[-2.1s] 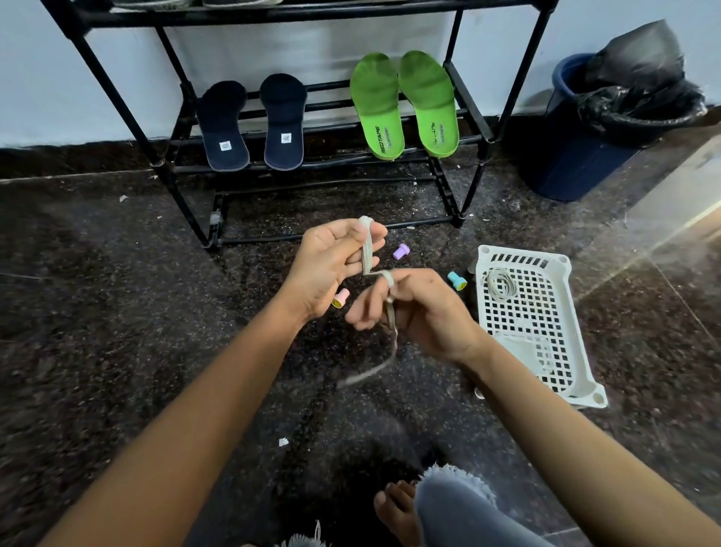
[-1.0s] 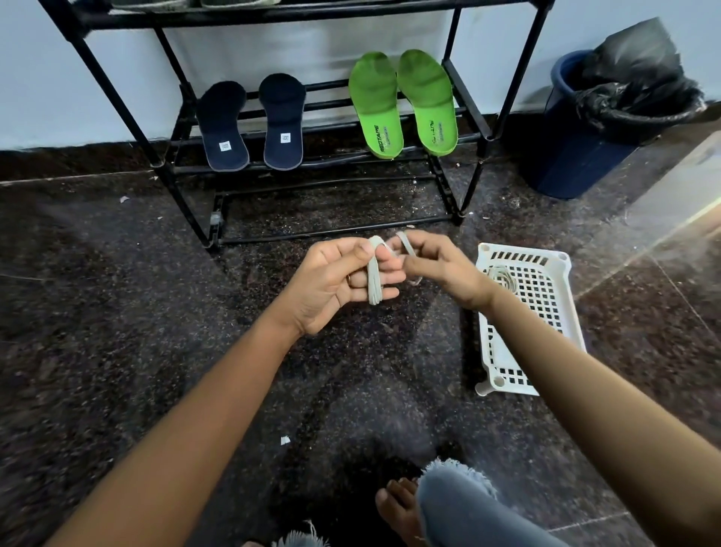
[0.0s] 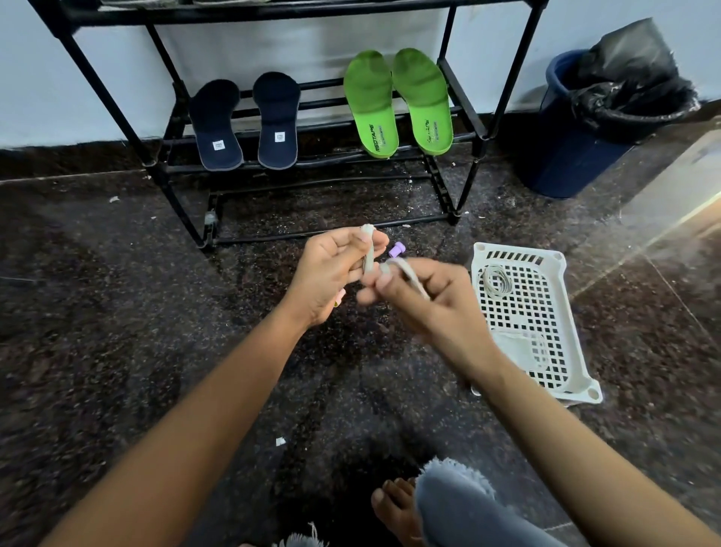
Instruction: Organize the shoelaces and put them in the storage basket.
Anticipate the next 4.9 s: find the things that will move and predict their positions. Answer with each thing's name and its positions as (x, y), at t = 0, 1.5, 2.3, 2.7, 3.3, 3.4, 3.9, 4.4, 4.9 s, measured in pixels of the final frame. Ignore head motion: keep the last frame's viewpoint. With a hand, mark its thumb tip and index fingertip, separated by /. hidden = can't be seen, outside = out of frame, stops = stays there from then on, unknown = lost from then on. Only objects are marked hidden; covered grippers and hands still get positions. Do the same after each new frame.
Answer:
white shoelace: (371, 253) (415, 254) (408, 247) (410, 256) (409, 258) (411, 258) (403, 246) (432, 270) (456, 284)
left hand: (370, 241)/(385, 240) (415, 241)/(432, 248) (405, 219)/(423, 228) (416, 229)/(428, 244) (412, 236)/(428, 245) (415, 237)/(430, 244) (403, 224)/(417, 228) (448, 253)/(457, 251) (470, 257)/(478, 268)
right hand: (379, 278)/(364, 287) (435, 239)/(420, 265) (441, 287)/(438, 265) (425, 222)/(409, 206) (425, 209)/(411, 212) (434, 209)/(418, 209) (409, 305)/(402, 301) (446, 216)/(437, 229) (476, 247)/(466, 248)

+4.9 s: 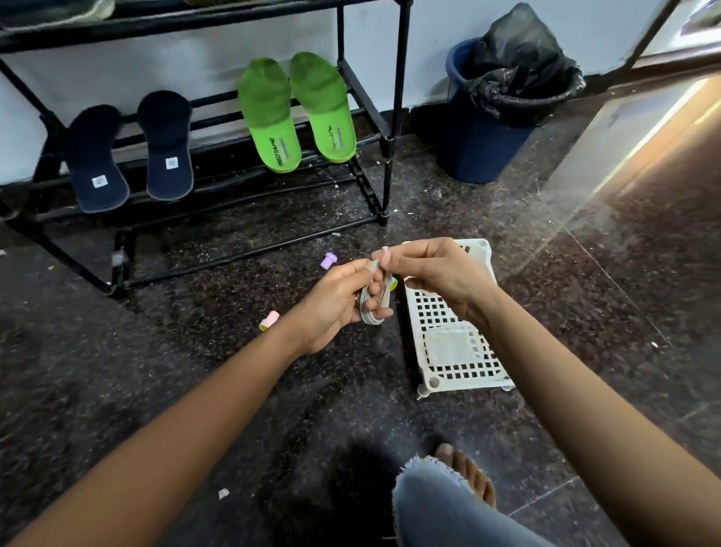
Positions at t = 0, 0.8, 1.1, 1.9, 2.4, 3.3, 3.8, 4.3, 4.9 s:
white shoelace: (375, 295) (449, 277) (460, 268) (464, 273) stops
small purple stamp: (328, 261) (328, 261) (328, 261) (328, 261) (328, 261) (328, 261) (393, 277) (465, 296) (463, 305)
left hand: (379, 269)/(387, 280) (452, 253)/(463, 260) (455, 265)/(467, 270) (332, 257)/(334, 250) (321, 268)/(325, 262) (275, 263)/(278, 256) (270, 268)/(275, 264) (317, 284)/(323, 278) (302, 274)/(307, 270)
right hand: (379, 260)/(373, 261) (468, 255)/(470, 277) (482, 260)/(476, 270) (410, 245)/(413, 235) (376, 274)/(372, 274) (377, 275)/(373, 256) (332, 275)/(324, 271) (460, 288)/(462, 283) (454, 300)/(469, 286)

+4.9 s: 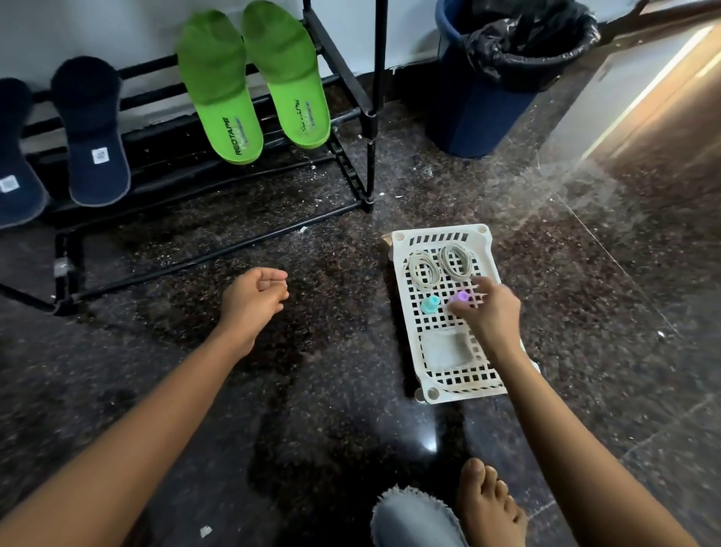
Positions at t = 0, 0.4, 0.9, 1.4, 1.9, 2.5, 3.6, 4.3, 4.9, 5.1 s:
small pink stamp: (245, 333) (245, 333) (287, 324) hidden hidden hidden hidden (517, 294) stops
small clear plastic box: (447, 350) (447, 350) (447, 350) (447, 350) (447, 350) (447, 350) (447, 350) (501, 357) (506, 366) (506, 366)
left hand: (278, 281)/(284, 275) (212, 269)/(216, 260) (255, 278)/(260, 270) (284, 283)/(289, 277) (295, 287)/(300, 282) (304, 289)/(310, 284) (369, 283)/(376, 280) (410, 303)/(413, 301) (409, 300)/(415, 296) (407, 294)/(413, 290)
right hand: (451, 300)/(468, 283) (266, 324)/(244, 308) (296, 331)/(289, 315) (353, 303)/(352, 277) (377, 311)/(383, 293) (401, 315)/(403, 307) (516, 292)/(509, 288) (530, 356)/(540, 370) (575, 378)/(565, 391) (539, 398)/(523, 390)

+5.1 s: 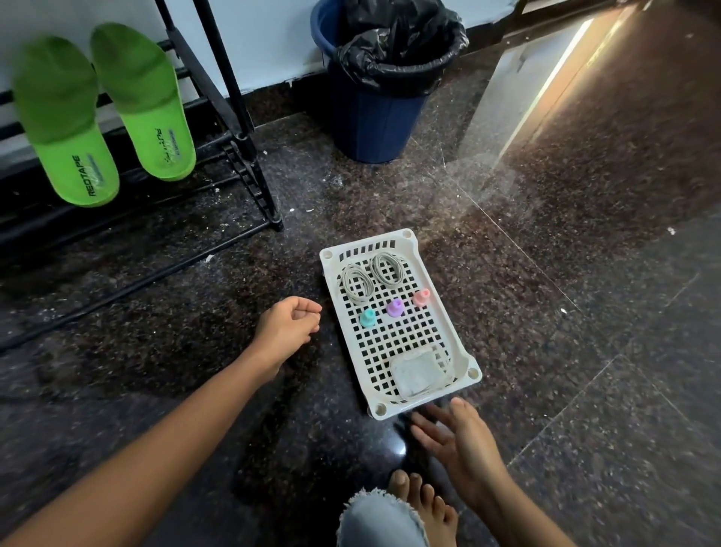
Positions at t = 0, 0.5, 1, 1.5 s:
white shoelace: (386, 270) (366, 222) (312, 147) (284, 123)
small teal stamp: (367, 318) (353, 263) (299, 180) hidden
small purple stamp: (395, 307) (377, 252) (321, 171) (288, 142)
small pink stamp: (421, 297) (396, 238) (334, 157) (297, 127)
white plastic basket: (398, 323) (380, 266) (321, 180) (291, 150)
small clear plastic box: (418, 371) (400, 301) (338, 206) (305, 173)
left hand: (313, 315)/(320, 310) (261, 277)/(267, 273) (223, 275)/(229, 271) (217, 255)/(223, 247)
right hand: (449, 399)/(437, 393) (400, 320)/(403, 308) (342, 216)/(345, 206) (311, 179)/(315, 172)

